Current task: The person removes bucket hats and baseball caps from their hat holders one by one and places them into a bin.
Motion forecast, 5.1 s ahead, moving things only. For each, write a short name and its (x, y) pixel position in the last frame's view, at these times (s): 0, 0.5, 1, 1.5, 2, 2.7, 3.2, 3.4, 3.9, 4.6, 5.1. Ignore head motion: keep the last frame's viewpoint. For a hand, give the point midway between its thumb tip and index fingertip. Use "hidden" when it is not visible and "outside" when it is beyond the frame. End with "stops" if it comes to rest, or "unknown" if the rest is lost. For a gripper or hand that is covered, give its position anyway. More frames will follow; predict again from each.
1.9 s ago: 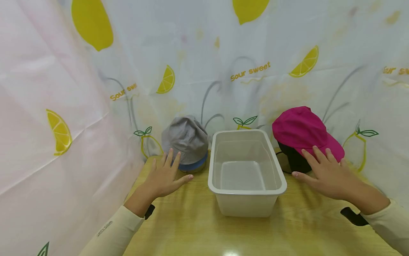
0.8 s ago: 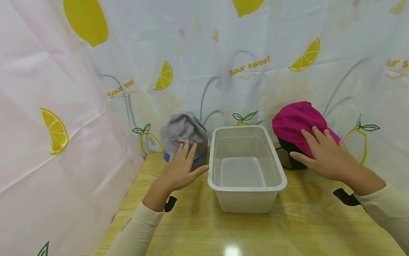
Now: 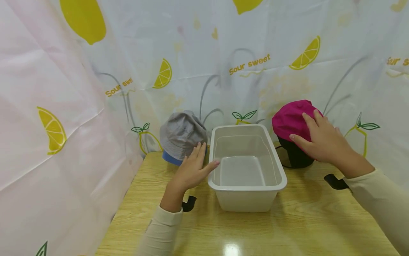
magenta baseball cap: (295, 121) (295, 121) (295, 121) (298, 128) (297, 127) (298, 126) (296, 119) (294, 117) (287, 116) (272, 117) (257, 121)
right hand: (295, 124) (300, 114) (312, 105) (310, 105) (309, 105) (315, 98) (313, 90) (310, 87) (299, 85) (280, 87) (265, 91)

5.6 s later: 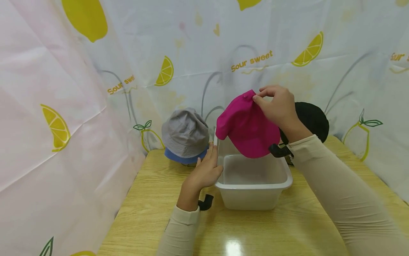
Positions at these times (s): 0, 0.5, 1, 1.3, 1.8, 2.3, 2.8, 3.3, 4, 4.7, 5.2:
magenta baseball cap: (249, 124) (242, 130) (242, 137) (242, 140) (243, 145) (242, 158) (242, 164) (242, 170) stops
right hand: (253, 97) (243, 102) (245, 112) (251, 117) (251, 124) (244, 138) (236, 138) (232, 155) (239, 164) (242, 141) (255, 129)

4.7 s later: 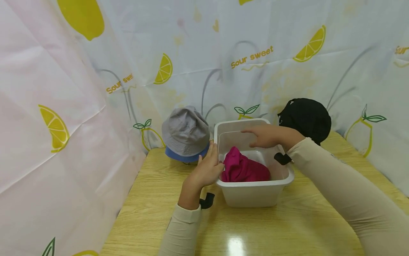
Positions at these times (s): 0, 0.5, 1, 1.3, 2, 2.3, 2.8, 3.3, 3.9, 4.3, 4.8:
black baseball cap: (307, 119) (307, 119) (307, 119) (307, 119) (307, 119) (307, 119) (307, 119) (307, 126) (306, 125) stops
right hand: (242, 139) (256, 127) (274, 120) (295, 115) (324, 113) (320, 116) (318, 117) (318, 119) (319, 121) (322, 121) (326, 117)

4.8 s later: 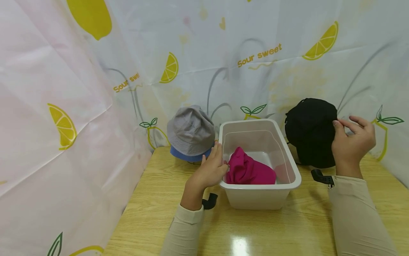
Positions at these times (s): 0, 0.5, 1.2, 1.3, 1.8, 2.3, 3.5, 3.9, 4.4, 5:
black baseball cap: (311, 131) (313, 132) (318, 122) (319, 120) (323, 113) (322, 104) (310, 92) (298, 94) (285, 96) (267, 110)
right hand: (337, 118) (342, 114) (351, 101) (352, 99) (356, 92) (357, 84) (347, 71) (333, 74) (315, 80) (294, 92)

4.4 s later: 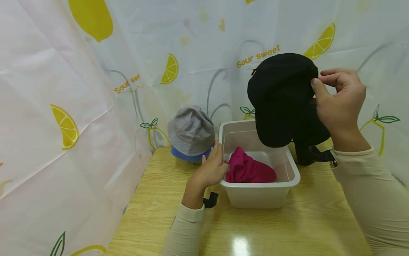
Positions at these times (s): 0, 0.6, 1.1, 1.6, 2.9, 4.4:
black baseball cap: (281, 96) (264, 109) (257, 118) (257, 125) (251, 145) (247, 156)
right hand: (312, 81) (293, 92) (283, 101) (280, 106) (266, 127) (255, 139)

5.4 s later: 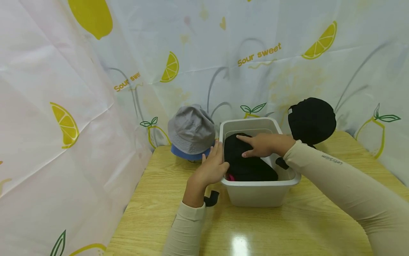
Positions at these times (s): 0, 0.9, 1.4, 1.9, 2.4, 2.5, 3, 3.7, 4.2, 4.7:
right hand: (236, 146) (236, 157) (236, 161) unknown

